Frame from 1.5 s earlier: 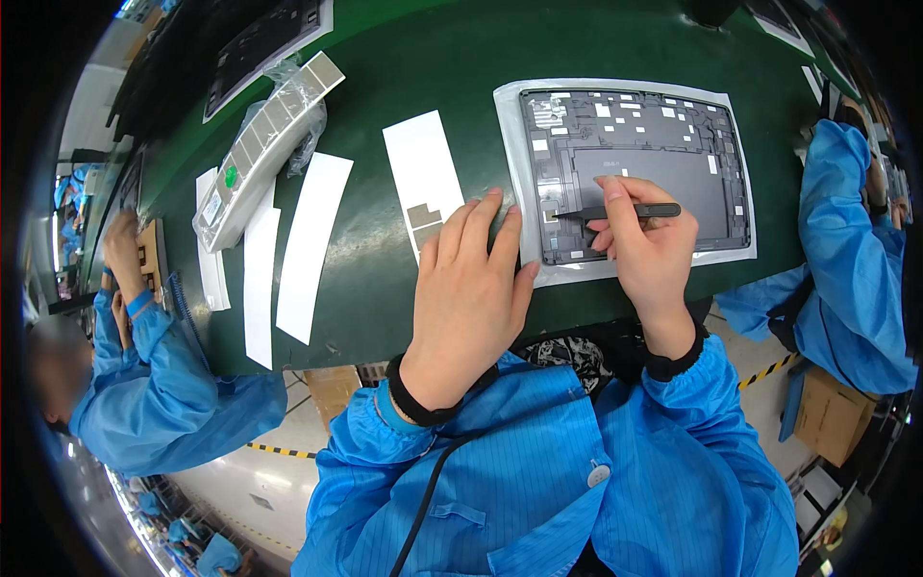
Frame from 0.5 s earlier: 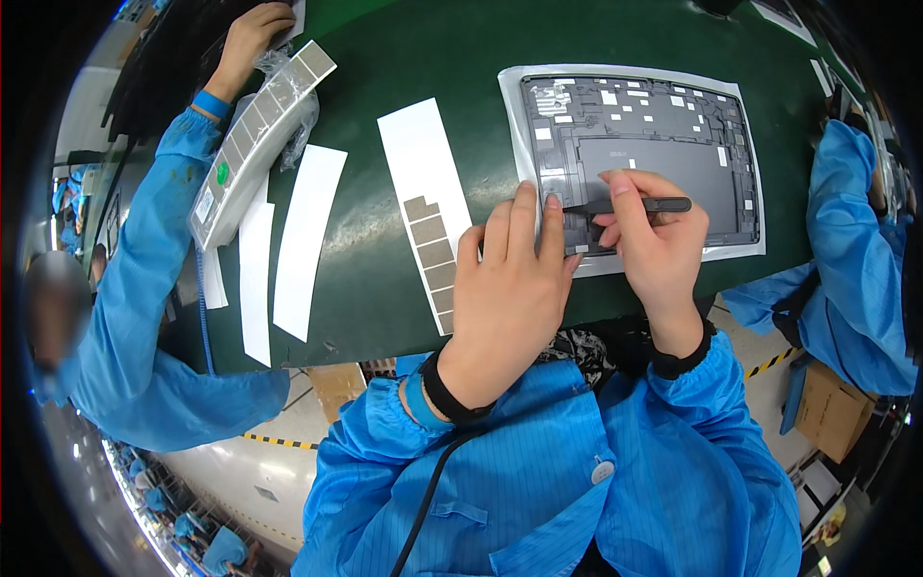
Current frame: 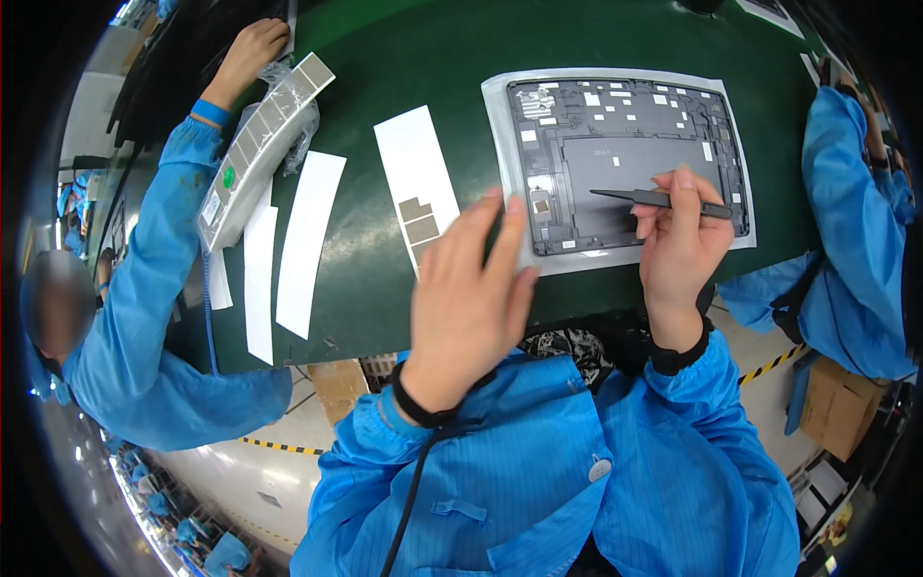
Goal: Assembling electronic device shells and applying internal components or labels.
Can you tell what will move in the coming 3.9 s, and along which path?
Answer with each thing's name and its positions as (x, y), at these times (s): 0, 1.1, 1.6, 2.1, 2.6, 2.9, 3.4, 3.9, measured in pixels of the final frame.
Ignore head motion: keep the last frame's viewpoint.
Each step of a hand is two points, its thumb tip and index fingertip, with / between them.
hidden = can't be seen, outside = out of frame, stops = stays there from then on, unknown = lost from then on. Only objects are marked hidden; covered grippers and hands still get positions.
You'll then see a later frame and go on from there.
black tweezers: (662, 201) (615, 198) (612, 208) (613, 211) (612, 212) (630, 208) (656, 196) (658, 192)
left hand: (512, 267)/(513, 208) (514, 273)/(519, 220) (521, 265)/(520, 219) (525, 260)/(522, 210) (545, 264)/(536, 205) (545, 255)/(535, 199) (545, 248)/(525, 185) (526, 263)/(510, 192)
right hand: (680, 169)/(653, 176) (601, 172)/(593, 173) (598, 181)/(592, 169) (597, 185)/(591, 175) (595, 186)/(590, 175) (628, 179)/(617, 170) (662, 166)/(644, 164) (664, 155)/(642, 168)

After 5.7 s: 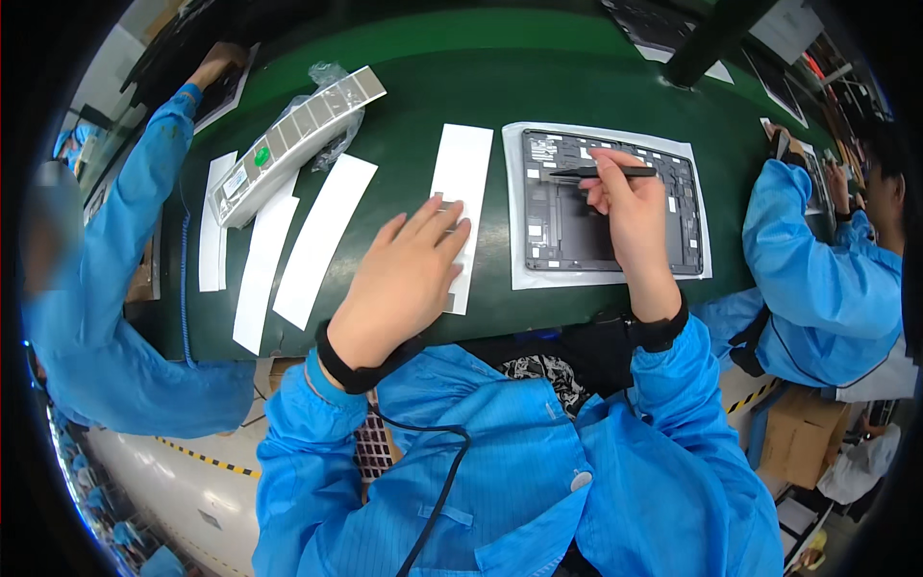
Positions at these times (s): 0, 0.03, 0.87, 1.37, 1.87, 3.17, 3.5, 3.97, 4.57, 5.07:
black tweezers: (603, 172) (601, 172) (585, 171) (586, 173) (629, 183) (496, 210) (627, 194) (601, 236) (580, 247) (582, 250)
small gray square sticker: hidden hidden hidden hidden hidden (444, 218) (559, 181) (539, 229) (525, 234) hidden
left hand: (461, 268)/(470, 225) (464, 260)/(472, 218) (518, 207)/(509, 177) (535, 226)/(527, 182) (521, 233)/(517, 166) unknown
right hand: (600, 163)/(589, 157) (598, 161)/(587, 157) (579, 162)/(568, 162) (579, 162)/(567, 164) (629, 166)/(611, 174) (485, 204)/(478, 202) (633, 184)/(615, 172) (598, 224)/(584, 218) (574, 236)/(565, 232) (573, 240)/(565, 233)

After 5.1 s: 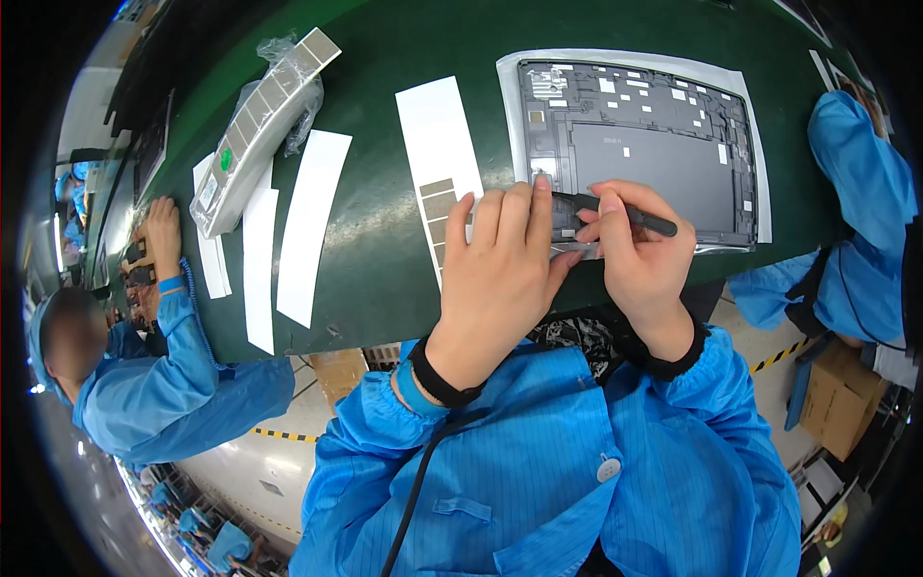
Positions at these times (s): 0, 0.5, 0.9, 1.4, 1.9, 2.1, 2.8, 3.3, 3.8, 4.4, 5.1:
black tweezers: (616, 209) (692, 207) (559, 214) (552, 221) (797, 227) (786, 211) (781, 205) (783, 205) (786, 204) (796, 201) (796, 198)
small gray square sticker: hidden hidden (469, 216) (478, 212) (749, 216) (739, 204) (730, 206) (731, 205) hidden hidden hidden
left hand: (562, 255)/(548, 188) (544, 272)/(528, 199) (446, 278)/(441, 244) (470, 277)/(456, 226) (647, 275)/(661, 249) (704, 255)/(717, 229) (704, 250)/(712, 223) (709, 252)/(718, 214) (722, 255)/(732, 207) (725, 254)/(739, 200) (536, 205)/(534, 173)
right hand: (603, 198)/(593, 187) (717, 193)/(687, 189) (547, 204)/(540, 205) (541, 209)/(529, 188) (802, 214)/(793, 206) (788, 199)/(780, 192) (781, 194)/(772, 191) (781, 193)/(773, 192) (785, 192)/(775, 199) (805, 191)/(791, 190) (807, 195)/(786, 180)

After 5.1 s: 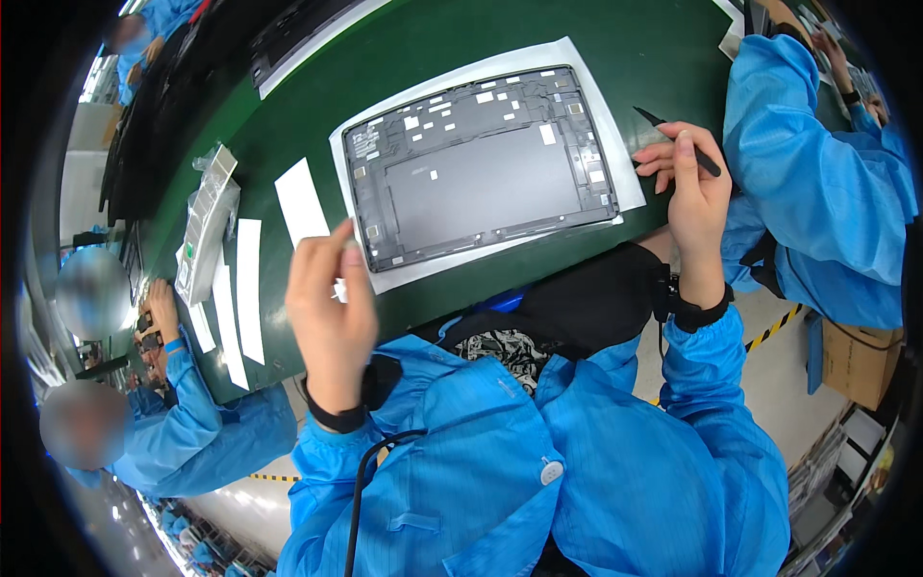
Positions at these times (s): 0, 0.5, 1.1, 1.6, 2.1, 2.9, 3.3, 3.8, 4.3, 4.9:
black tweezers: (678, 140) (686, 138) (687, 136) (349, 220) (354, 216) (394, 191) (679, 177) (659, 175) stops
small gray square sticker: hidden (368, 250) (298, 307) (258, 343) stops
small gray square sticker: hidden hidden hidden (324, 237) (328, 241) (345, 213) (610, 181) (598, 181) (596, 180) hidden
left hand: (350, 246)/(351, 220) (336, 270)/(361, 250) (242, 363)/(210, 358) (342, 281)/(318, 243) unknown
right hand: (687, 130)/(662, 125) (692, 132)/(670, 126) (695, 132)/(670, 120) (333, 213)/(340, 219) (341, 211)/(348, 220) (378, 173)/(375, 163) (680, 155)/(664, 143) (652, 159)/(636, 152) (647, 158)/(634, 155) (658, 153)/(645, 149)

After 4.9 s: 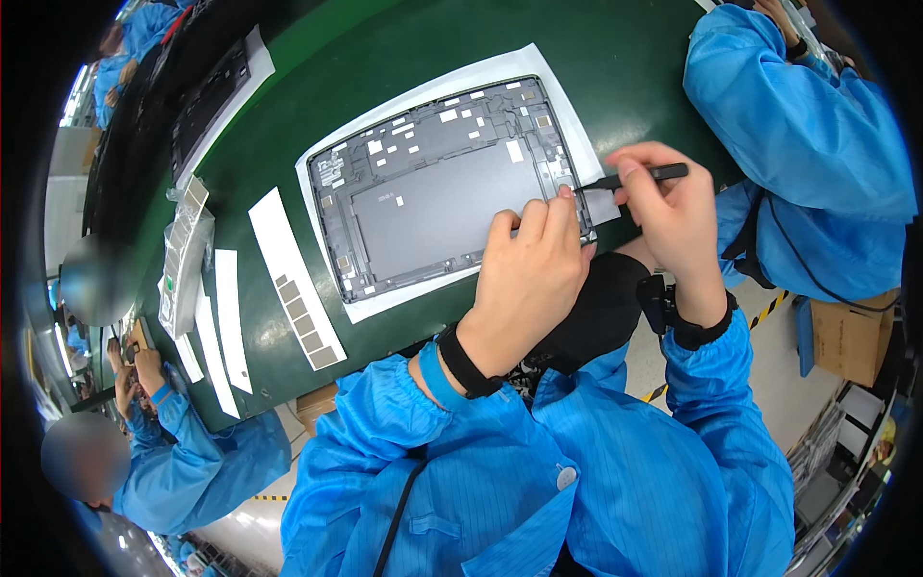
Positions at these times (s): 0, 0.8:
black tweezers: (632, 179) (589, 141)
left hand: (582, 251)/(568, 194) (355, 234)/(333, 238)
right hand: (629, 162)/(616, 158) (575, 151)/(579, 138)

